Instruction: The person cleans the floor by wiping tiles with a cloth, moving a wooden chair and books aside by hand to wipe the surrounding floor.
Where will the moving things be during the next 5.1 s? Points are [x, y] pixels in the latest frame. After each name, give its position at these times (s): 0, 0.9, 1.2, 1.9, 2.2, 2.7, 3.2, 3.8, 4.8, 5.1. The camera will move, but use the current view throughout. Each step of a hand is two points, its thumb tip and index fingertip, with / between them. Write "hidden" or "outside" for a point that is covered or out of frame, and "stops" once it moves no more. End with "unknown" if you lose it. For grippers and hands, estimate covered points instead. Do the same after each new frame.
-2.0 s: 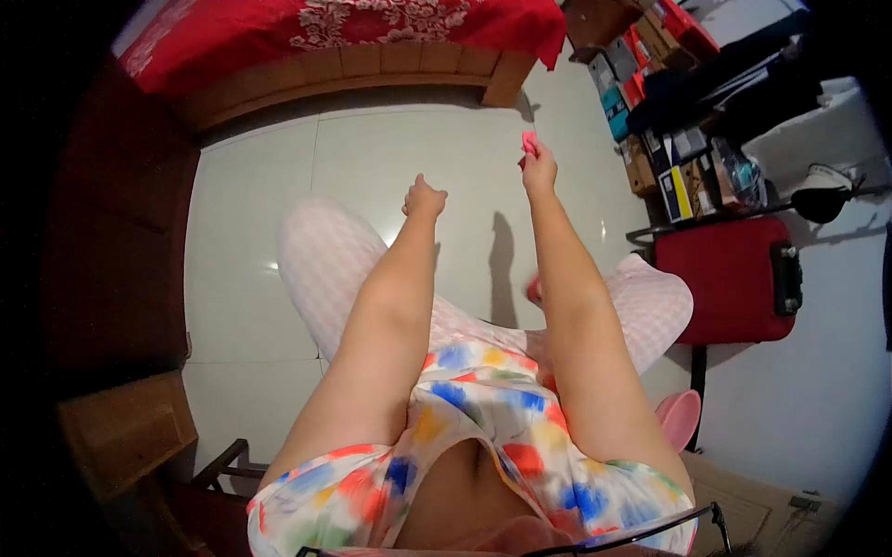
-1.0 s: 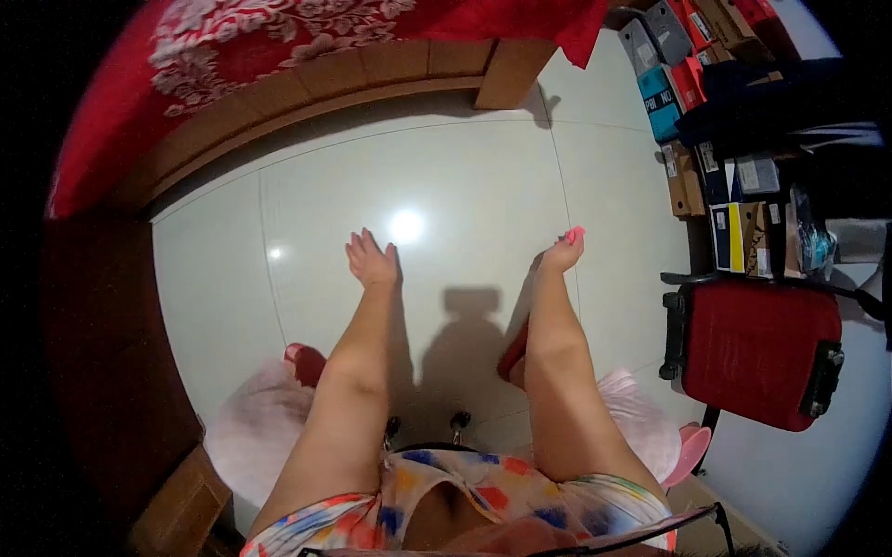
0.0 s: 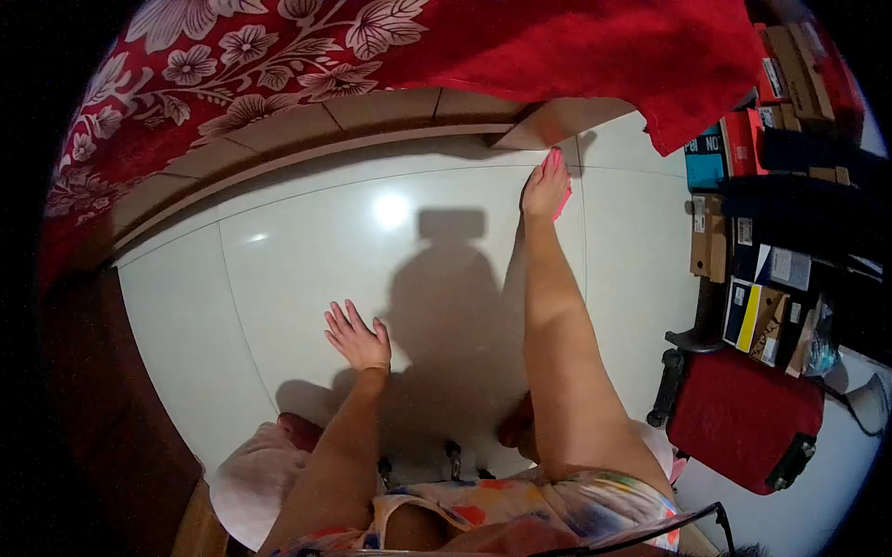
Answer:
pink cleaning cloth: [557, 181] [420, 203] [385, 255] [578, 248] [561, 241] [437, 238] [455, 221] [512, 165] [294, 266] [337, 235]
right hand: [535, 168]/[553, 152] [407, 202]/[399, 180] [374, 257]/[360, 244] [572, 256]/[581, 238] [544, 247]/[560, 225] [428, 253]/[425, 227] [459, 228]/[456, 207] [506, 164]/[508, 152] [287, 277]/[272, 265] [339, 251]/[326, 229]

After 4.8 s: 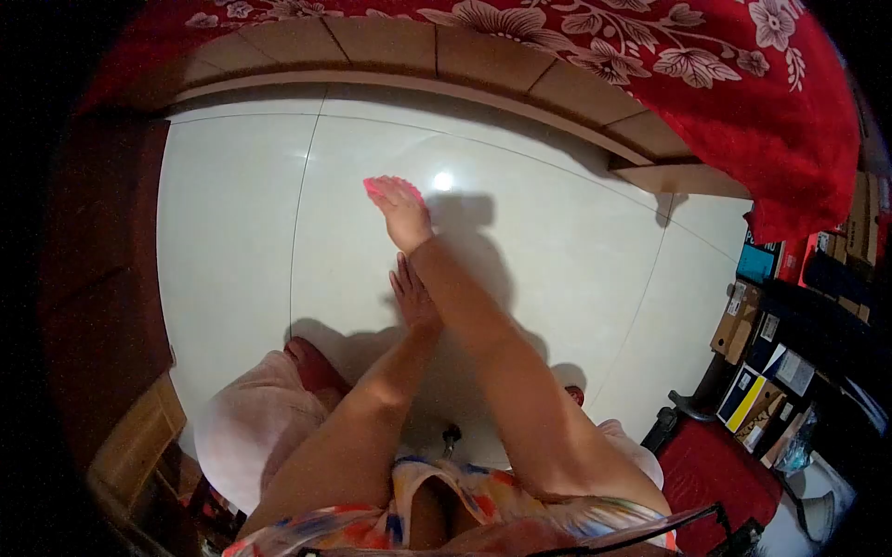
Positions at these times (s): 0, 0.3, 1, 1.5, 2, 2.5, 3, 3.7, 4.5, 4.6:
pink cleaning cloth: [393, 194] [461, 183] [630, 291] [524, 263] [556, 290] [599, 335] [521, 293] [453, 177] [324, 133] [319, 149]
left hand: [440, 283]/[419, 256] [446, 279]/[424, 249] [443, 279]/[426, 249] [442, 279]/[427, 250] [407, 285]/[394, 263] [386, 308]/[350, 281] [371, 316]/[353, 293] [361, 311]/[352, 285] stops
right hand: [380, 201]/[369, 182] [454, 199]/[454, 172] [629, 291]/[636, 280] [514, 264]/[522, 244] [558, 296]/[563, 278] [593, 335]/[606, 326] [507, 291]/[529, 280] [429, 170]/[458, 154] [314, 151]/[305, 122] [312, 168]/[297, 141]

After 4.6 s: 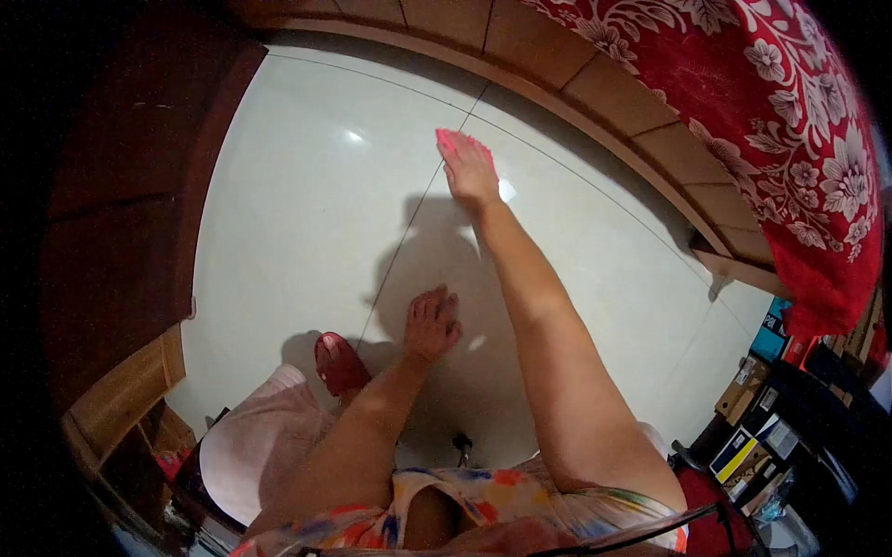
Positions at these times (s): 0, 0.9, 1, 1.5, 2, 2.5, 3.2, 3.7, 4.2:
pink cleaning cloth: [463, 149] [593, 315] [601, 333] [584, 356] [543, 267] [457, 214] [381, 309] [543, 342] [407, 315]
left hand: [454, 325]/[454, 297] [447, 325]/[448, 302] [448, 324]/[448, 302] [387, 312]/[378, 292] [371, 299]/[357, 279] [373, 302]/[358, 279] [356, 324]/[344, 305] [366, 327]/[352, 309] [363, 326]/[351, 308]
right hand: [447, 165]/[441, 132] [584, 321]/[598, 306] [594, 338]/[608, 325] [576, 357]/[591, 349] [534, 260]/[549, 251] [450, 221]/[446, 195] [384, 322]/[379, 300] [534, 346]/[546, 333] [396, 322]/[395, 297]

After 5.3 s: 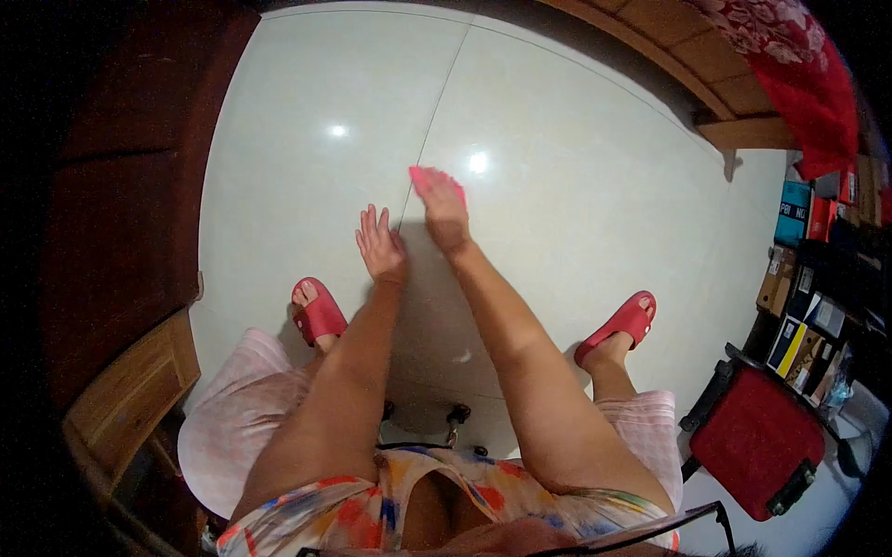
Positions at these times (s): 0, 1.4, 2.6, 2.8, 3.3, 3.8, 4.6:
pink cleaning cloth: [435, 185] [545, 268] [419, 125] [428, 87] [469, 25] [406, 11] [312, 10]
left hand: [391, 233]/[383, 208] [368, 368]/[331, 344] [313, 244]/[293, 236] [311, 213]/[292, 207] [273, 178]/[256, 179] [273, 181]/[255, 180] unknown
right hand: [427, 193]/[416, 172] [548, 267]/[529, 224] [409, 114]/[411, 104] [421, 75]/[422, 68] [462, 19]/[469, 12] [386, 8]/[397, 7] [289, 17]/[300, 8]

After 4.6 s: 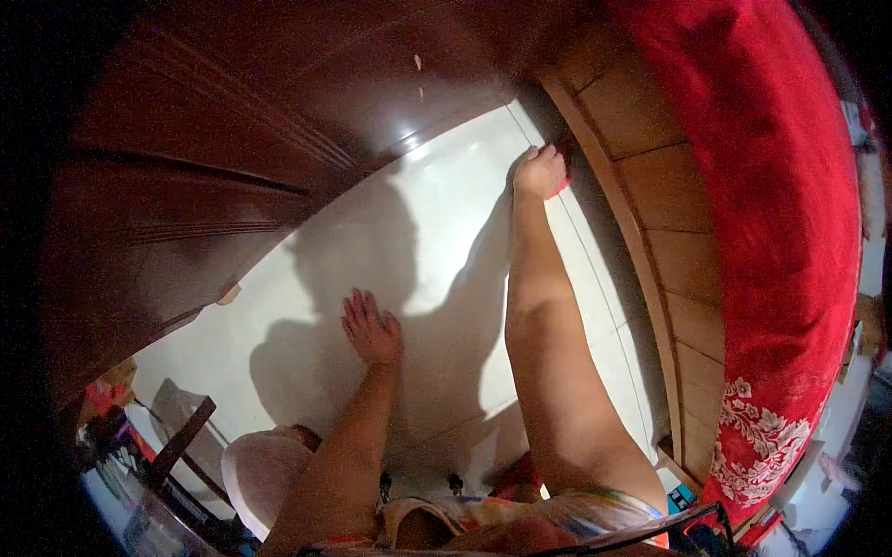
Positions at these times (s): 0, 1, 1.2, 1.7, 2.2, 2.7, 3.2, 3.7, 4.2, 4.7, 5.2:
pink cleaning cloth: [555, 171] [406, 184] [386, 228] [438, 289] [620, 327] [552, 292] [521, 264] [520, 255] [475, 228] [457, 198] [341, 247]
right hand: [533, 149]/[548, 149] [395, 195]/[387, 170] [384, 240]/[363, 223] [440, 300]/[435, 282] [623, 326]/[629, 317] [542, 296]/[550, 277] [525, 270]/[519, 255] [512, 261]/[515, 239] [481, 235]/[478, 217] [446, 196]/[451, 180] [341, 259]/[320, 247]

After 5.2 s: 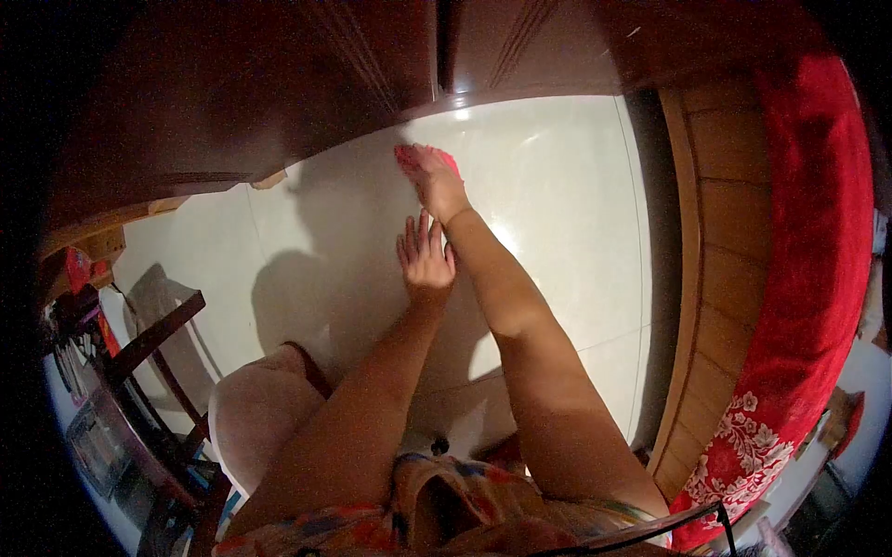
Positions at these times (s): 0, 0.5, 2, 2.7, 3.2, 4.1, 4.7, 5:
pink cleaning cloth: [424, 160] [513, 183] [453, 159] [440, 292] [518, 324] [506, 334] [588, 327] [623, 311]
left hand: [447, 246]/[435, 219] [447, 244]/[435, 217] [448, 244]/[436, 219] [392, 302]/[389, 280] [384, 329]/[380, 309] stops
right hand: [418, 173]/[402, 153] [490, 173]/[487, 159] [452, 174]/[445, 147] [447, 308]/[433, 289] [514, 331]/[523, 313] [503, 341]/[503, 322] [594, 334]/[595, 318] [616, 312]/[628, 302]

